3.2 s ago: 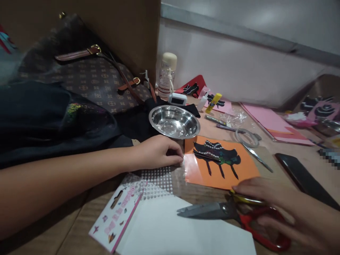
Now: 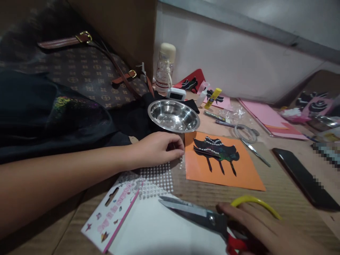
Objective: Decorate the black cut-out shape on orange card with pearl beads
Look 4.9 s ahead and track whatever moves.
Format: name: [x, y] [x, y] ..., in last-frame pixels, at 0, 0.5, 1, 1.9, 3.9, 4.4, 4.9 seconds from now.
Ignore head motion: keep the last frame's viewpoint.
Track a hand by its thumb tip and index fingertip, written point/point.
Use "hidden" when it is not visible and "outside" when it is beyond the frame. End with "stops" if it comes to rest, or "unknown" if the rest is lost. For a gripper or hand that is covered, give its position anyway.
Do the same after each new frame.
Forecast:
metal tweezers: hidden hidden hidden [208, 160] [234, 187] stops
left hand: [184, 154]/[183, 154] [196, 157]/[195, 157] [195, 159]/[195, 159] [198, 203]/[204, 174] unknown

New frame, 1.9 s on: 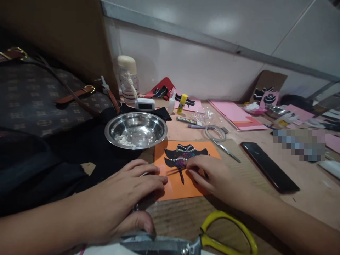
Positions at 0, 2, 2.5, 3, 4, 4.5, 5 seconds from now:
metal tweezers: [180, 169] [207, 194] [207, 194] [207, 194] [195, 184] [188, 178] [159, 187]
right hand: [190, 170]/[187, 172] [198, 162]/[192, 162] [200, 160]/[195, 161] [199, 164]/[196, 167] unknown

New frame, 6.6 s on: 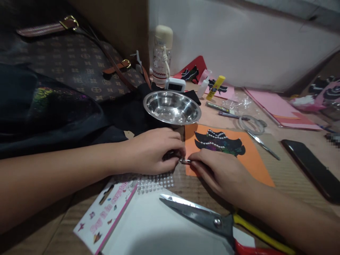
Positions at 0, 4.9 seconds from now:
metal tweezers: [189, 162] [197, 188]
left hand: [178, 159]/[183, 159] [181, 152]/[183, 153]

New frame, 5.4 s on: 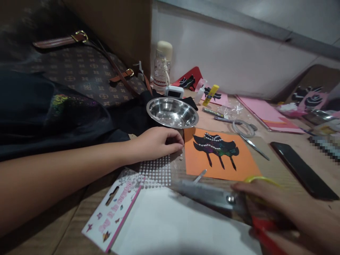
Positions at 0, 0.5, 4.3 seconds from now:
left hand: [182, 148]/[182, 148] [194, 149]/[191, 144] [193, 163]/[199, 168]

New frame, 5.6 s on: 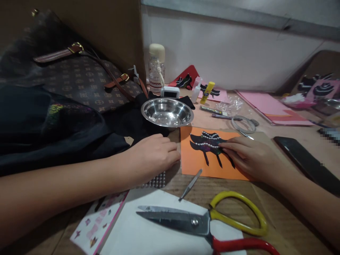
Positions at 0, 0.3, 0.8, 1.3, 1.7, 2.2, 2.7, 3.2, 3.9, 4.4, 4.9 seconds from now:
left hand: [176, 160]/[173, 163] [177, 157]/[174, 159] [174, 154]/[176, 154] [174, 154]/[175, 155] [171, 156]/[176, 158] [171, 157]/[174, 159] [170, 154]/[173, 157] [174, 157]/[177, 158] [173, 156]/[175, 157] [174, 156]/[175, 157] [178, 161]/[181, 157]
right hand: [227, 149]/[219, 147] [227, 149]/[218, 147] [200, 178]/[190, 174] [186, 159]/[176, 158] [185, 159]/[176, 159] [180, 164]/[177, 159] [180, 162]/[177, 162] [187, 164]/[181, 164] [188, 163]/[185, 168] [189, 167]/[182, 167] [183, 158]/[181, 159]

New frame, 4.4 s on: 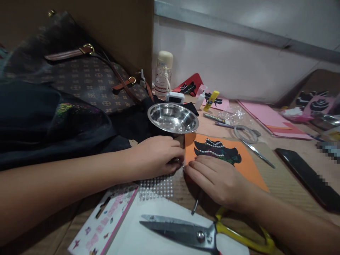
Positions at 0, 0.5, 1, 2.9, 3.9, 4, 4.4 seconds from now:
large scissors with red and yellow handles: [208, 237] [208, 237] [208, 237] hidden hidden hidden [231, 179]
left hand: [179, 163]/[180, 164] [183, 169]/[186, 164] [185, 165]/[187, 164] [183, 160]/[184, 162] stops
right hand: [196, 176]/[188, 175] [189, 165]/[186, 166] [187, 161]/[185, 163] unknown

